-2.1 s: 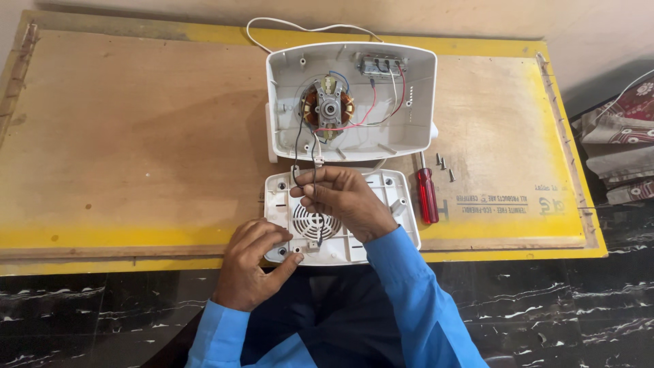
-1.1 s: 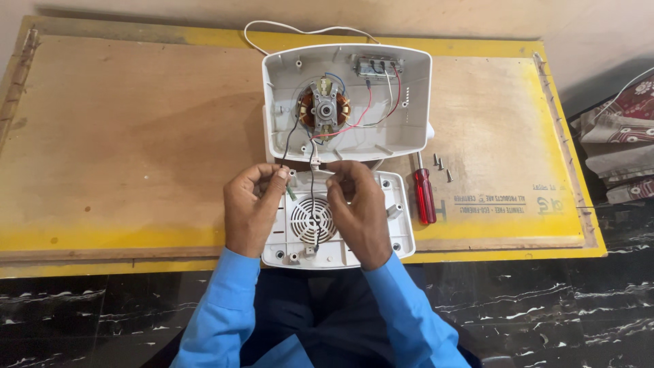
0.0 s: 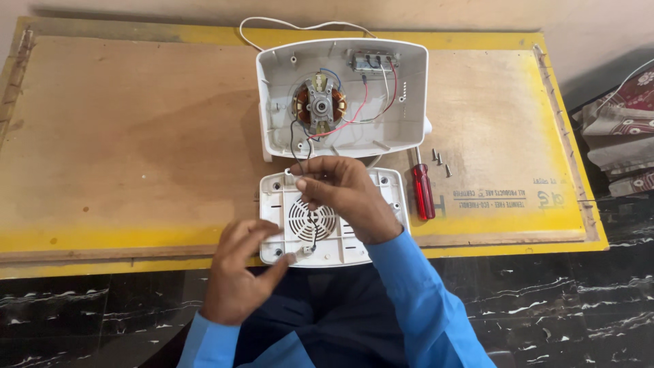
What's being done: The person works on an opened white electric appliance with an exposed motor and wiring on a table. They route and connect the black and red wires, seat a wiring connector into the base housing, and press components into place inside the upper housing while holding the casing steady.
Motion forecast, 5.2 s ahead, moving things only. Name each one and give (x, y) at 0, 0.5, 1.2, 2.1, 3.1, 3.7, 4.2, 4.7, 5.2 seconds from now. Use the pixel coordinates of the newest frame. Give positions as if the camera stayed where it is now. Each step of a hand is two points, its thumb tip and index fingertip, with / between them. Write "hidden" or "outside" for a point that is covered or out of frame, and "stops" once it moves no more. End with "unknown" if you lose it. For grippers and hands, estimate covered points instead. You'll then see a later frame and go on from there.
white vented base cover: (333, 218) (333, 215) (333, 208) (332, 192) (333, 198) stops
black wire with green connector: (294, 156) (304, 151) (298, 150) (268, 135) (267, 146) stops
left hand: (288, 258)/(279, 232) (283, 263)/(286, 239) (275, 250)/(279, 227) (288, 222)/(284, 207) (294, 231)/(291, 215) stops
right hand: (301, 186)/(295, 175) (310, 166)/(304, 169) (307, 170)/(300, 167) (290, 161)/(289, 161) (313, 194)/(315, 193) (319, 184)/(319, 190) (315, 190)/(316, 195) stops

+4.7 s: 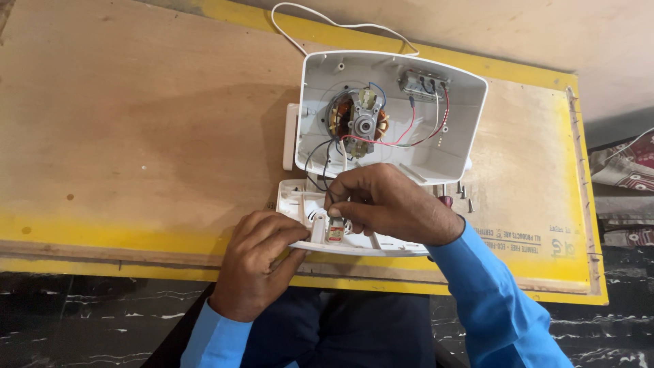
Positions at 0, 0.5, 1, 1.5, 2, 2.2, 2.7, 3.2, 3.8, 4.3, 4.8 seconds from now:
white vented base cover: (357, 224) (355, 223) (357, 224) (358, 224) (362, 222) (359, 224) (357, 225) (365, 221) (376, 225) (360, 223) (361, 229)
left hand: (303, 251)/(304, 234) (305, 251)/(305, 233) (302, 253)/(304, 233) (302, 251)/(306, 233) (302, 252)/(302, 234) (300, 255)/(300, 234) (293, 268)/(288, 225) (283, 251)/(279, 211) (277, 237)/(280, 204) (263, 236)/(268, 217) (243, 236)/(250, 214)
right hand: (332, 213)/(334, 216) (333, 212)/(331, 213) (329, 217)/(334, 216) (333, 218)/(339, 217) (338, 213)/(334, 193) (366, 182)/(362, 169) (397, 244)/(411, 214) (427, 248)/(438, 223) (437, 242)/(447, 222) (411, 257)/(425, 243) (399, 272)/(419, 239)

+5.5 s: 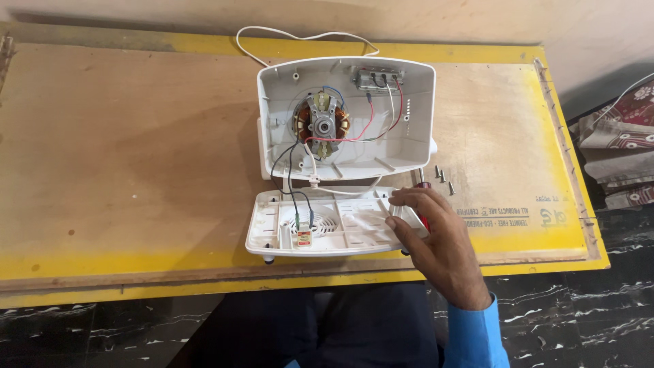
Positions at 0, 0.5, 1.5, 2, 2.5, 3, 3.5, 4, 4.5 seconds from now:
white appliance housing with motor: (346, 119) (346, 119) (331, 128) (325, 127) (327, 130) (335, 125) stops
right hand: (391, 222)/(394, 201) (391, 210)/(393, 190) (389, 125)/(399, 80) (382, 126)/(388, 93) (365, 133)/(366, 117) (378, 113)/(388, 104) (358, 98)/(368, 85) (364, 89)/(370, 86) (364, 88)/(371, 87)

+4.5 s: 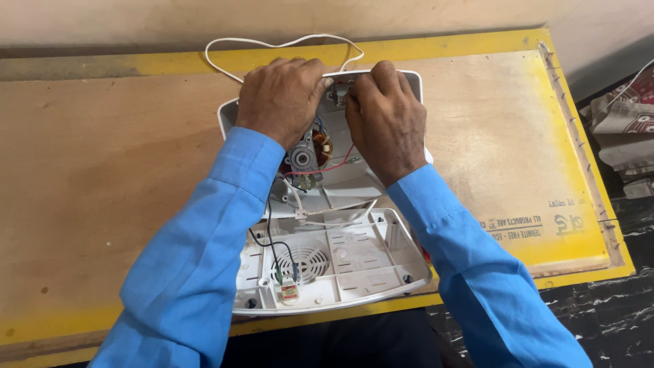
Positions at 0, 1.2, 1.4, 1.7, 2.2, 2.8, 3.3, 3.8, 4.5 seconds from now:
right hand: (350, 97)/(357, 96) (351, 107)/(357, 106) (354, 114)/(358, 107) (356, 107)/(361, 95) (366, 117)/(367, 110) (367, 117)/(366, 117) (374, 112)/(371, 111) stops

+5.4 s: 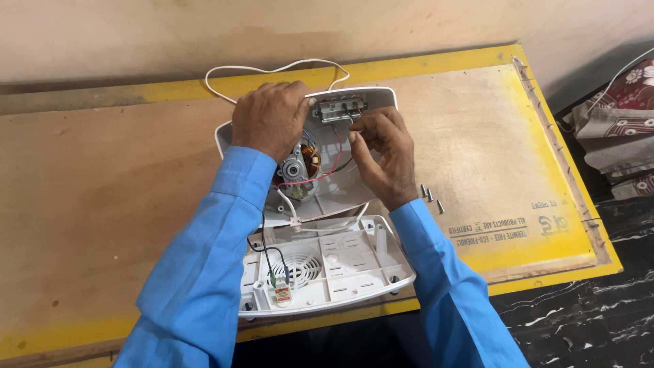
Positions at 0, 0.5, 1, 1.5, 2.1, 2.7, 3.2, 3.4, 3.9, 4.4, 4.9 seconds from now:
right hand: (354, 135)/(354, 132) (353, 135)/(354, 133) (344, 138)/(352, 131) (349, 137)/(353, 129) (351, 133)/(355, 127) (347, 137)/(354, 132) (358, 132)/(357, 133) (354, 143)/(355, 125) (347, 135)/(352, 133) (370, 133)/(355, 133) (350, 140)/(348, 135)

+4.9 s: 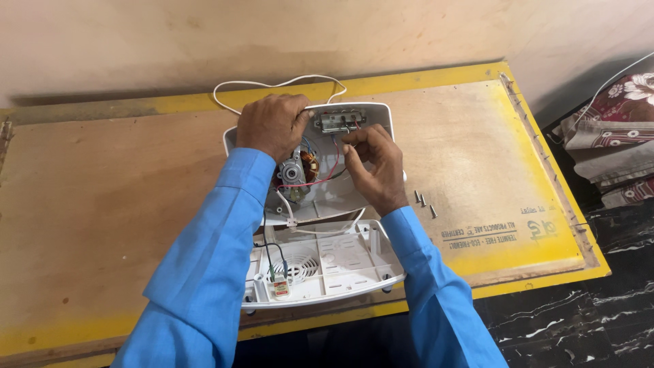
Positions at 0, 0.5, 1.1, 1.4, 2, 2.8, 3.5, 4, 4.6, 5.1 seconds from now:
right hand: (347, 149)/(346, 144) (347, 152)/(347, 146) (348, 147)/(347, 143) (351, 142)/(344, 136) (351, 141)/(345, 135) (343, 146)/(348, 142) (350, 141)/(349, 143) (346, 144)/(348, 141) (332, 136)/(336, 128) (340, 133)/(344, 127)

